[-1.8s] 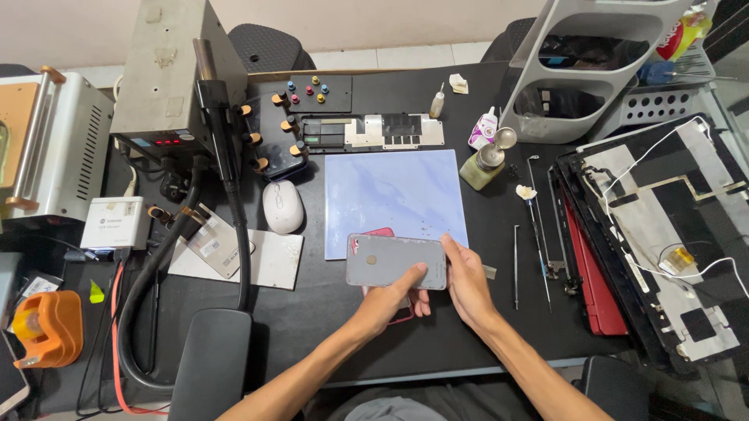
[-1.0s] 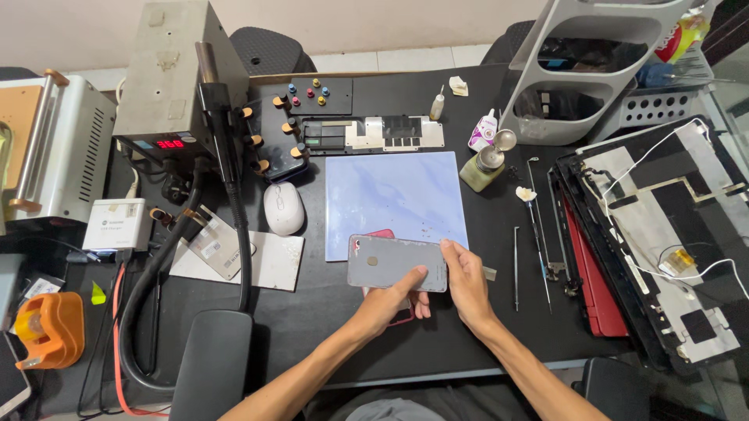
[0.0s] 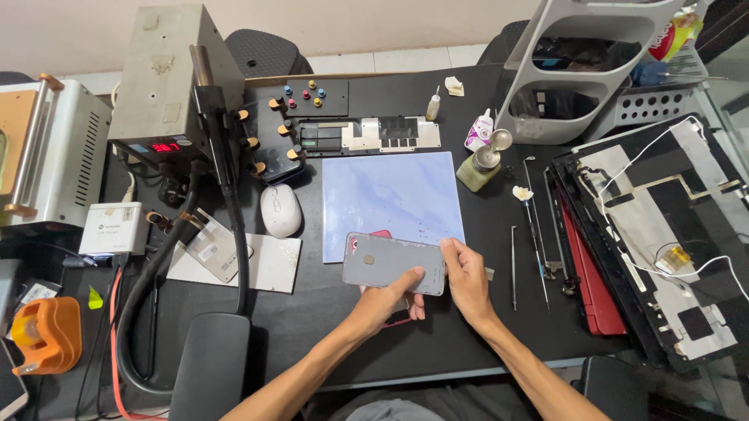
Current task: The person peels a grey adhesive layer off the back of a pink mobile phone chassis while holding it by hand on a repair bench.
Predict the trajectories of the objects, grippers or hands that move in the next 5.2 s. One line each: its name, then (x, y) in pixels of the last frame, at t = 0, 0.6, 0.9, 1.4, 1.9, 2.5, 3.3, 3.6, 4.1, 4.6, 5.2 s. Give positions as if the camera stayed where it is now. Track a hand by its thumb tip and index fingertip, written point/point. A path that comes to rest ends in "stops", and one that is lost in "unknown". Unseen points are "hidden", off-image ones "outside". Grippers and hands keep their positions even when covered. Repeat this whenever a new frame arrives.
grey phone back cover: (393, 264) (392, 261) (395, 265) (390, 261) (391, 260) (388, 257) (388, 258) (389, 259) (392, 262) (386, 244) (387, 244)
left hand: (418, 269)/(422, 283) (417, 267)/(422, 284) (420, 272)/(425, 285) (415, 267)/(419, 277) (416, 267)/(420, 277) (413, 262)/(418, 273) (413, 264)/(418, 276) (414, 265)/(420, 278) (416, 270)/(420, 279) (406, 255)/(409, 266) (407, 254)/(409, 265)
right hand: (444, 242)/(437, 264) (441, 242)/(439, 261) (447, 238)/(443, 264) (437, 246)/(433, 253) (442, 239)/(435, 257) (434, 247)/(424, 247) (438, 246)/(428, 250) (437, 246)/(432, 254) (434, 246)/(437, 261) (435, 246)/(429, 250) (444, 236)/(432, 251)

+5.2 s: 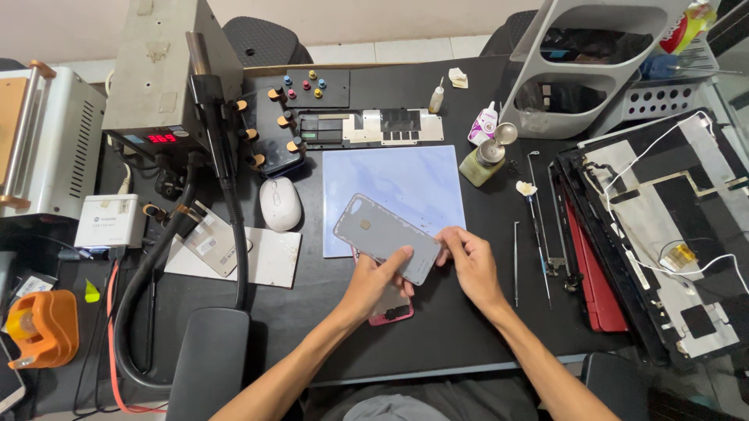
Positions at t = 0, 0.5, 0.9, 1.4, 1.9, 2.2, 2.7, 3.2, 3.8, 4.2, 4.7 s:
right hand: (445, 231)/(433, 246) (444, 234)/(437, 244) (446, 232)/(456, 238) (435, 249)/(423, 250) (434, 249)/(427, 255) (432, 245)/(433, 259) (433, 249)/(426, 255) (440, 244)/(425, 241) (433, 247)/(426, 252) stops

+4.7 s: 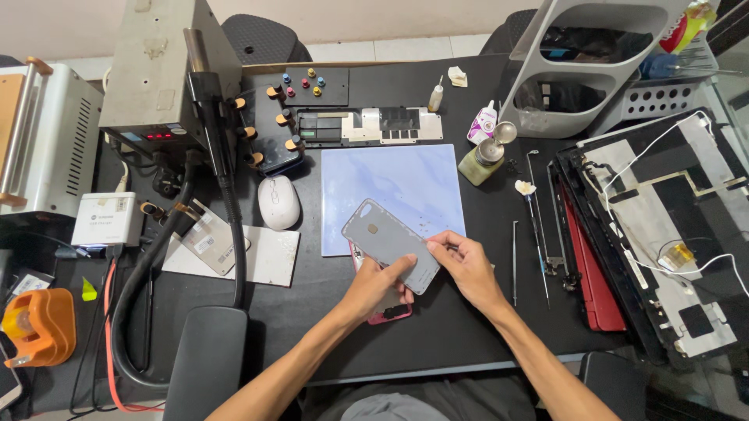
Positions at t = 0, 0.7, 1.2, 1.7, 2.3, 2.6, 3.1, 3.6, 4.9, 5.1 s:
left hand: (412, 258)/(413, 261) (411, 255)/(411, 258) (417, 264)/(417, 268) (416, 261)/(416, 267) (421, 267)/(422, 271) (417, 264)/(417, 267) (417, 262)/(416, 270) (418, 265)/(417, 272) stops

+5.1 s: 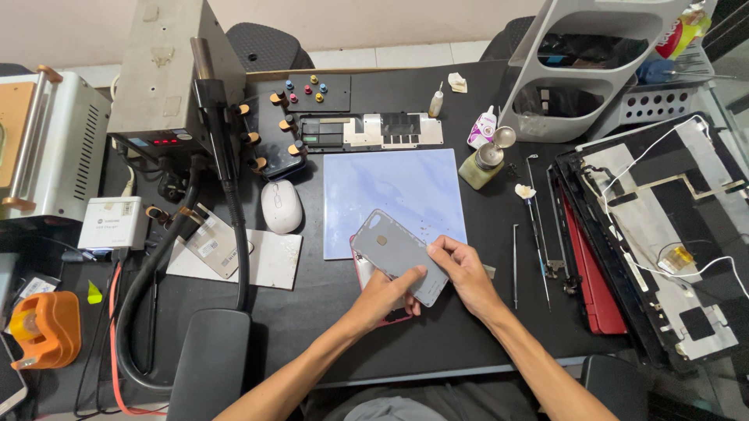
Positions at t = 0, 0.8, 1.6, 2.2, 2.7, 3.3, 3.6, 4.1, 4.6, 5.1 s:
left hand: (421, 270)/(423, 278) (416, 265)/(419, 272) (423, 274)/(424, 278) (421, 273)/(422, 276) (417, 268)/(419, 277) (419, 272)/(420, 280) (421, 274)/(423, 283) (419, 269)/(421, 274) (419, 270)/(420, 274) (414, 269)/(413, 265)

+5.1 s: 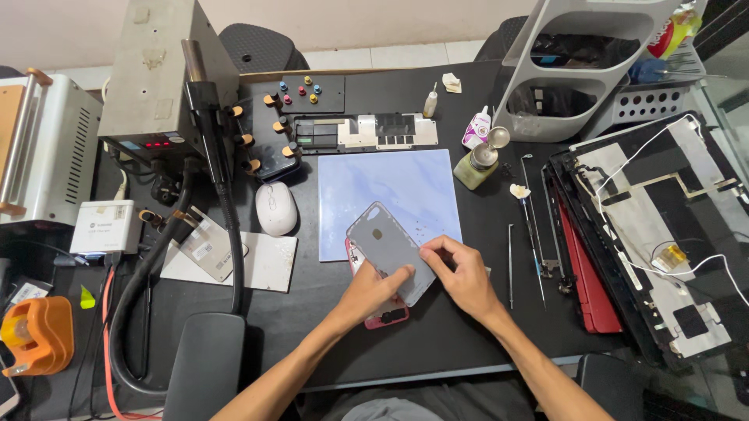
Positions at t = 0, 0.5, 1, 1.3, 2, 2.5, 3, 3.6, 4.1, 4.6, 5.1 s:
grey phone back cover: (392, 254) (392, 261) (356, 230) (366, 238) (390, 255) (395, 262) (384, 247) (401, 268) (392, 263) (399, 264) (400, 266)
left hand: (409, 268)/(408, 264) (404, 277)/(406, 275) (375, 244)/(375, 238) (378, 254)/(385, 244) (406, 272)/(411, 265) (412, 278)/(414, 274) (395, 252)/(399, 246) (402, 264)/(400, 250) (397, 259)/(396, 250) (404, 261)/(400, 250) (404, 263)/(403, 254)
right hand: (424, 254)/(423, 254) (415, 277)/(422, 271) (435, 255)/(444, 256) (433, 242)/(446, 240) (421, 255)/(419, 263) (419, 252)/(428, 274) (424, 261)/(413, 247) (423, 257)/(431, 276) (420, 261)/(415, 263) (422, 252)/(427, 268) (420, 255)/(421, 267)

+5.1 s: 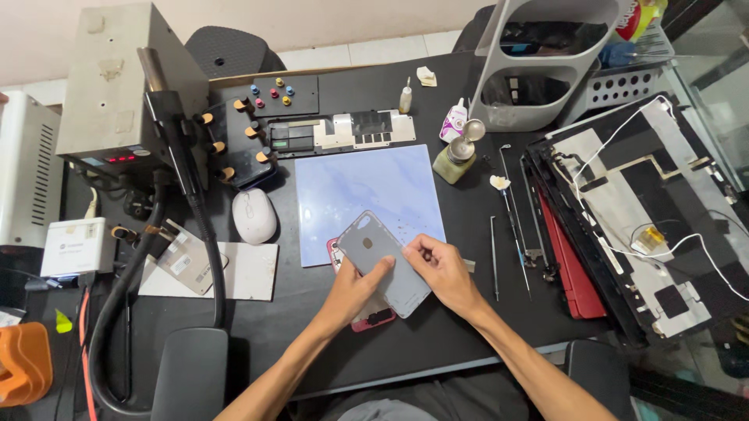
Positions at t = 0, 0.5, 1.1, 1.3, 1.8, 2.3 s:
right hand: (404, 251)/(406, 263) (409, 255)/(400, 251) (410, 242)/(412, 258) (411, 253)/(400, 248) (403, 251)/(407, 261) (404, 253)/(400, 243)

